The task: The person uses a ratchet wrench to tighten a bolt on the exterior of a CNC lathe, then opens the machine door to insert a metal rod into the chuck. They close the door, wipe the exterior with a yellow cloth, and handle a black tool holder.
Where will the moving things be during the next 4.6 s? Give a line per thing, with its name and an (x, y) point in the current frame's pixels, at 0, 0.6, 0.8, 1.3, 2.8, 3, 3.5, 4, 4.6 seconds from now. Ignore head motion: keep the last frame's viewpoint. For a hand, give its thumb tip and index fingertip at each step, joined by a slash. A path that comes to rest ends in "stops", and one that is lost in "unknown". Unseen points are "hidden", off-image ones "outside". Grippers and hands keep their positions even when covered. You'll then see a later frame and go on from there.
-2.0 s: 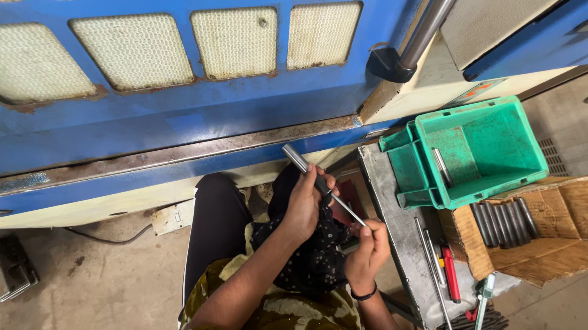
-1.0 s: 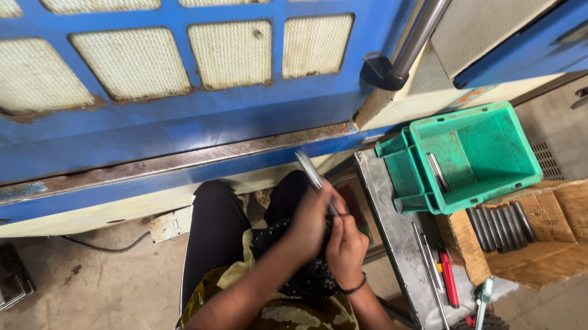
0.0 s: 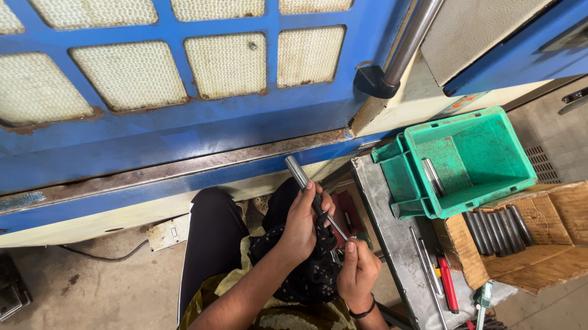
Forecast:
hollow steel tube with one dark end: (304, 184) (312, 196) (304, 191) (295, 186) (359, 209) (357, 193) (333, 195) (332, 208) (340, 206)
thin steel hex key: (337, 228) (334, 229) (333, 230) (334, 232) (405, 246) (408, 243) stops
left hand: (309, 182)/(320, 192) (320, 195)/(328, 211) (309, 190)/(319, 199) (303, 189)/(316, 196) (365, 221)/(356, 216) (364, 204)/(353, 197) (337, 207)/(328, 195) (330, 222)/(317, 228) (344, 215)/(329, 216)
right hand: (352, 241)/(345, 243) (334, 230)/(329, 238) (342, 238)/(337, 245) (345, 243)/(340, 247) (406, 252)/(410, 255) (406, 246)/(415, 247) (359, 183)/(355, 175) (367, 183)/(365, 184) (375, 193)/(362, 193)

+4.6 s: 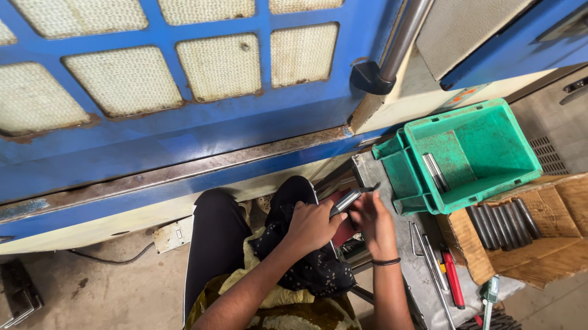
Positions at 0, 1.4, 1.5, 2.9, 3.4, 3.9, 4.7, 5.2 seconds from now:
hollow steel tube with one dark end: (340, 206) (341, 206) (340, 204) (336, 203) (335, 208) (327, 209) (345, 197) (341, 196)
left hand: (344, 216)/(329, 217) (343, 216)/(331, 216) (343, 214)/(331, 214) (338, 218)/(326, 219) (336, 224)/(321, 229) (325, 223)/(313, 223) (354, 203)/(338, 203) (347, 203)/(334, 210)
right hand: (375, 193)/(362, 193) (366, 214)/(367, 194) (370, 214)/(376, 193) (355, 176)/(347, 179) (356, 183)/(346, 186) (357, 193)/(347, 191) (365, 173)/(358, 181) (360, 166)/(350, 177)

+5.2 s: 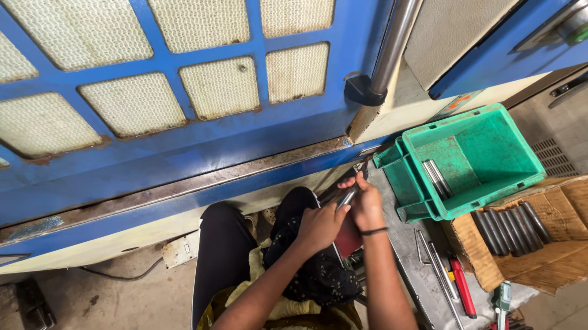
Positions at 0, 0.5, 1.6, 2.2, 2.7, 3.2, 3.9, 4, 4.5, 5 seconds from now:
hollow steel tube with one dark end: (344, 202) (338, 204) (333, 198) (330, 216) (327, 196) (364, 163) (362, 205) (359, 200) (372, 219) (360, 211)
black dotted cloth: (314, 268) (314, 268) (314, 268) (307, 276) (305, 272) (310, 284) (312, 277) (306, 275) stops
left hand: (349, 208)/(337, 216) (343, 209)/(329, 220) (335, 200)/(339, 206) (330, 203)/(337, 216) (330, 187)/(335, 200) (368, 174)/(360, 167) (355, 189)/(372, 202) (354, 188)/(369, 201) (370, 223)/(375, 211) (360, 218)/(360, 204)
right hand: (361, 172)/(351, 183) (370, 200)/(375, 191) (330, 232)/(328, 227) (324, 242)/(316, 248) (318, 265)/(316, 277) (291, 301)/(301, 303) (275, 301)/(271, 272) (288, 296)/(284, 269) (400, 246)/(401, 240) (393, 254)/(394, 246)

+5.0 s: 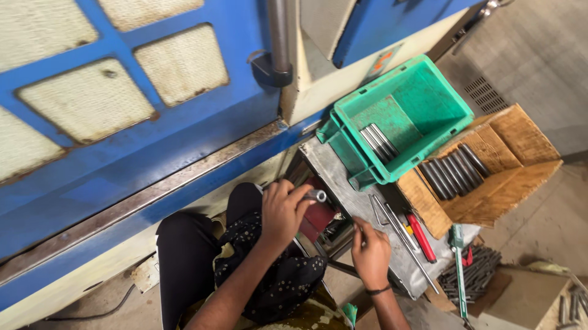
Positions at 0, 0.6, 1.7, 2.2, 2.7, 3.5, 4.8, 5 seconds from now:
hollow steel tube with one dark end: (310, 195) (324, 189) (259, 174) (233, 182) (223, 177) stops
steel plug gauge: hidden (413, 222) (382, 232) (276, 213) (267, 211) (264, 209) (265, 222) (260, 212)
left hand: (312, 202)/(309, 188) (305, 183)/(329, 180) (254, 169)/(266, 169) (227, 177)/(239, 174) (223, 173)/(231, 163) (228, 173)/(229, 162) (224, 178)/(234, 168) (228, 179)/(236, 168)
right hand: (353, 227)/(354, 219) (392, 225)/(403, 219) (374, 223)/(377, 219) (288, 228)/(288, 217) (275, 224)/(274, 211) (275, 222)/(273, 213) (275, 215)/(257, 227) (270, 218)/(260, 219)

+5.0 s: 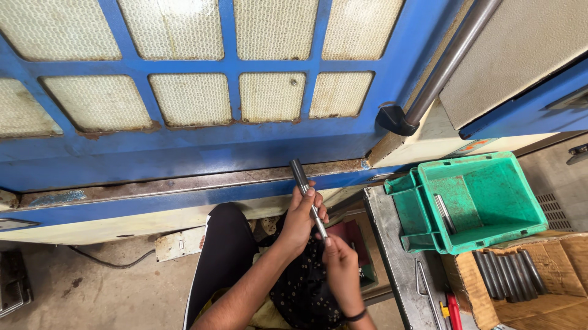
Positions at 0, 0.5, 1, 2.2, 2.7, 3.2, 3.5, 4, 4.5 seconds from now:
hollow steel tube with one dark end: (304, 186) (303, 184) (302, 194) (294, 198) (290, 193) (291, 194) (298, 198) (308, 200) (308, 200)
steel plug gauge: (322, 230) (323, 241) (317, 229) (329, 235) (321, 230) (318, 228) (319, 230) (321, 247) (322, 246)
left hand: (310, 189)/(317, 183) (310, 189)/(317, 189) (310, 199)/(315, 198) (292, 193)/(304, 192) (298, 196)/(303, 193) (303, 197)/(307, 195) (310, 202)/(315, 201) (315, 206)/(321, 210) (318, 207)/(322, 213)
right hand: (330, 238)/(318, 236) (334, 237)/(315, 243) (314, 235)/(311, 237) (327, 241)/(330, 227) (324, 240)/(324, 227) (322, 240)/(322, 228) (321, 239)/(322, 232) (328, 240)/(317, 252) (328, 237)/(317, 250)

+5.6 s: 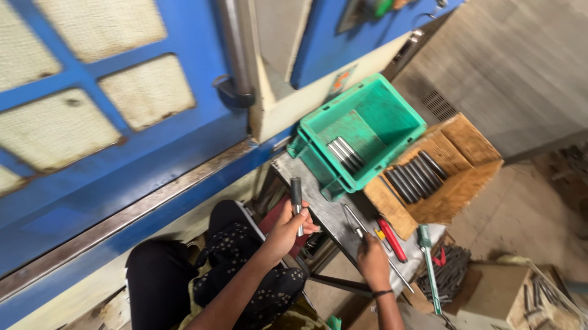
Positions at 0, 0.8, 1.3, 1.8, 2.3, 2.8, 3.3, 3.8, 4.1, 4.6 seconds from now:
hollow steel tube with one dark end: (297, 206) (324, 216) (320, 225) (327, 218) (458, 100) hidden hidden hidden hidden hidden
left hand: (303, 210)/(308, 207) (321, 232)/(321, 212) (312, 228)/(312, 206) (318, 216)/(317, 197) (296, 199)/(312, 203) (295, 180)/(308, 180) (357, 144)/(368, 144) (354, 146)/(364, 146) (357, 148)/(363, 150) (291, 159)/(311, 160)
right hand: (363, 246)/(363, 235) (366, 232)/(368, 223) (322, 234)/(330, 213) (323, 224)/(331, 211) (451, 106)/(454, 101) (396, 122)/(395, 121) (394, 135)/(391, 131) (408, 123)/(401, 121) (430, 115)/(431, 115) (338, 206)/(337, 202)

